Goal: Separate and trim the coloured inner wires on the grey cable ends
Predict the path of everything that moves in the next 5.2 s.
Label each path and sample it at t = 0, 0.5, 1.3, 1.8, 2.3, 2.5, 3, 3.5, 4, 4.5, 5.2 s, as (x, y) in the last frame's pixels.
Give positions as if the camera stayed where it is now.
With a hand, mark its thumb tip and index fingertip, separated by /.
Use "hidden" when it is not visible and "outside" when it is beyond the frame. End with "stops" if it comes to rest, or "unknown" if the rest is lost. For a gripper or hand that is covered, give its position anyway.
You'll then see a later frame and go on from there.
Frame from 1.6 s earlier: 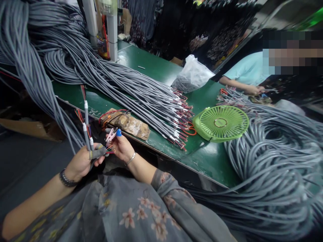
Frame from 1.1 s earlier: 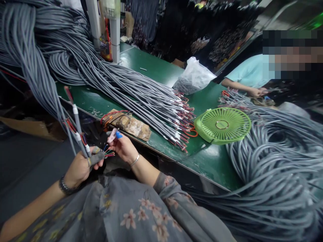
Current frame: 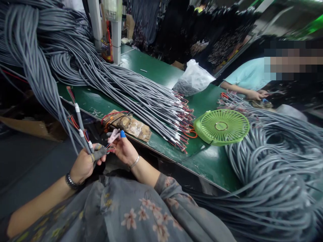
grey cable ends with coloured inner wires: (89, 149) (86, 149) (88, 150) (84, 153) (90, 150) (88, 152) (90, 156) (92, 153) (87, 154) (88, 154) (84, 151)
left hand: (110, 150)/(102, 157) (107, 149)/(100, 154) (109, 149)/(102, 155) (105, 149)/(98, 154) (109, 148)/(103, 153) (108, 149)/(102, 155) (109, 158)/(103, 163) (110, 156)/(105, 161) (109, 156)/(101, 160) (107, 157)/(102, 162) (108, 153)/(100, 158)
right hand: (116, 125)/(111, 137) (115, 127)/(111, 136) (116, 125)/(111, 135) (115, 127)/(110, 137) (114, 125)/(109, 133) (116, 125)/(109, 135) (99, 152)/(108, 152) (105, 154)/(112, 154) (101, 151)/(107, 153) (97, 154)/(106, 151) (116, 130)/(114, 142)

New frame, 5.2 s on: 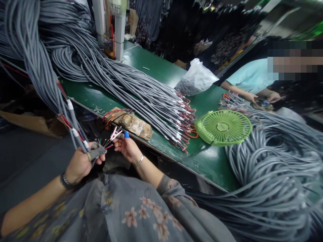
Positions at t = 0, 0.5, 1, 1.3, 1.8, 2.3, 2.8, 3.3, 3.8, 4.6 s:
grey cable ends with coloured inner wires: (85, 148) (93, 143) (93, 143) (90, 147) (92, 142) (89, 149) stops
left hand: (109, 150)/(101, 155) (115, 147)/(108, 151) (111, 147)/(105, 152) (111, 150)/(105, 155) (114, 146)/(107, 151) (111, 151)/(104, 155) (110, 147)/(105, 151) stops
right hand: (117, 128)/(115, 139) (115, 121)/(109, 132) (114, 122)/(111, 131) (119, 121)/(110, 133) (114, 124)/(110, 134) (116, 122)/(110, 134) (113, 125)/(111, 135) (117, 122)/(111, 135) (114, 126)/(111, 135) (118, 122)/(112, 133)

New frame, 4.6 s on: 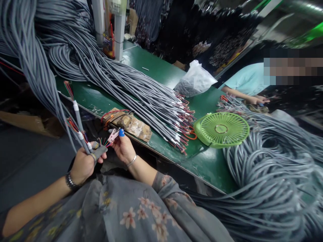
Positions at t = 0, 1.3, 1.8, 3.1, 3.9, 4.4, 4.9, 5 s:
left hand: (107, 149)/(102, 153) (108, 156)/(103, 159) (101, 151)/(97, 153) (107, 151)/(101, 154) (107, 150)/(102, 152) stops

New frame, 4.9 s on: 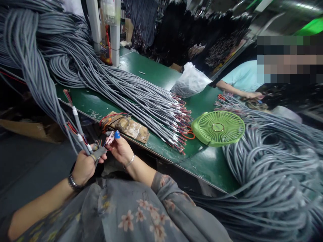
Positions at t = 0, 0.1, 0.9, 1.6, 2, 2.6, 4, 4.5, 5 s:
grey cable ends with coloured inner wires: (88, 150) (86, 150) (85, 149) (84, 154) (95, 160) (104, 166) (83, 162) (90, 161) (95, 176)
left hand: (108, 149)/(101, 153) (106, 151)/(100, 154) (105, 143)/(98, 149) (104, 148)/(102, 151) (107, 164)/(105, 163) (114, 175)/(111, 172) (98, 168)/(101, 176) (102, 179)/(104, 172) (100, 184)/(99, 184)
right hand: (111, 124)/(107, 135) (114, 123)/(107, 136) (110, 128)/(109, 136) (113, 135)/(113, 143) (104, 163)/(111, 161) (105, 167)/(106, 171) (90, 176)/(90, 167) (90, 170)/(92, 165) (84, 182)/(85, 175)

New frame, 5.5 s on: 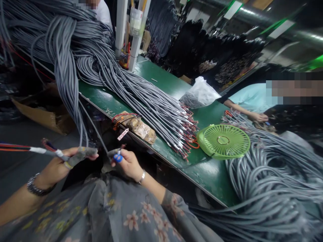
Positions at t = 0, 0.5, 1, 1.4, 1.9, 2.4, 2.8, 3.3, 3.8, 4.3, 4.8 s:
grey cable ends with coloured inner wires: (71, 159) (98, 150) (100, 148) (99, 152) (93, 147) (97, 148) (95, 148) (94, 144) (104, 139) stops
left hand: (85, 155)/(92, 157) (113, 155)/(114, 158) (117, 149)/(116, 159) (115, 156)/(107, 163) (113, 149)/(106, 154) (117, 152)/(107, 157) (115, 149)/(107, 154) (113, 148)/(104, 153) (122, 147)/(112, 151) stops
right hand: (114, 156)/(110, 164) (109, 163)/(107, 173) (104, 160)/(107, 172) (105, 150)/(113, 151) (104, 145)/(113, 149) (103, 145)/(111, 146) (109, 142)/(115, 148) (125, 130)/(122, 141) (122, 128)/(120, 137) (121, 129)/(119, 139) (121, 123)/(116, 131)

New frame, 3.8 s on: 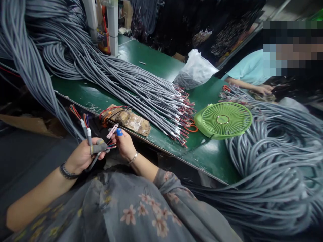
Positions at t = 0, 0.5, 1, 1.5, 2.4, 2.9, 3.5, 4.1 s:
grey cable ends with coloured inner wires: (90, 142) (90, 141) (92, 140) (92, 141) (88, 147) (93, 144) (88, 148) (90, 145)
right hand: (111, 125)/(112, 135) (109, 128)/(112, 137) (110, 120)/(106, 129) (111, 120)/(109, 132) (112, 122)/(108, 132) (112, 119)/(109, 129) (111, 123)/(109, 133) (112, 118)/(109, 130)

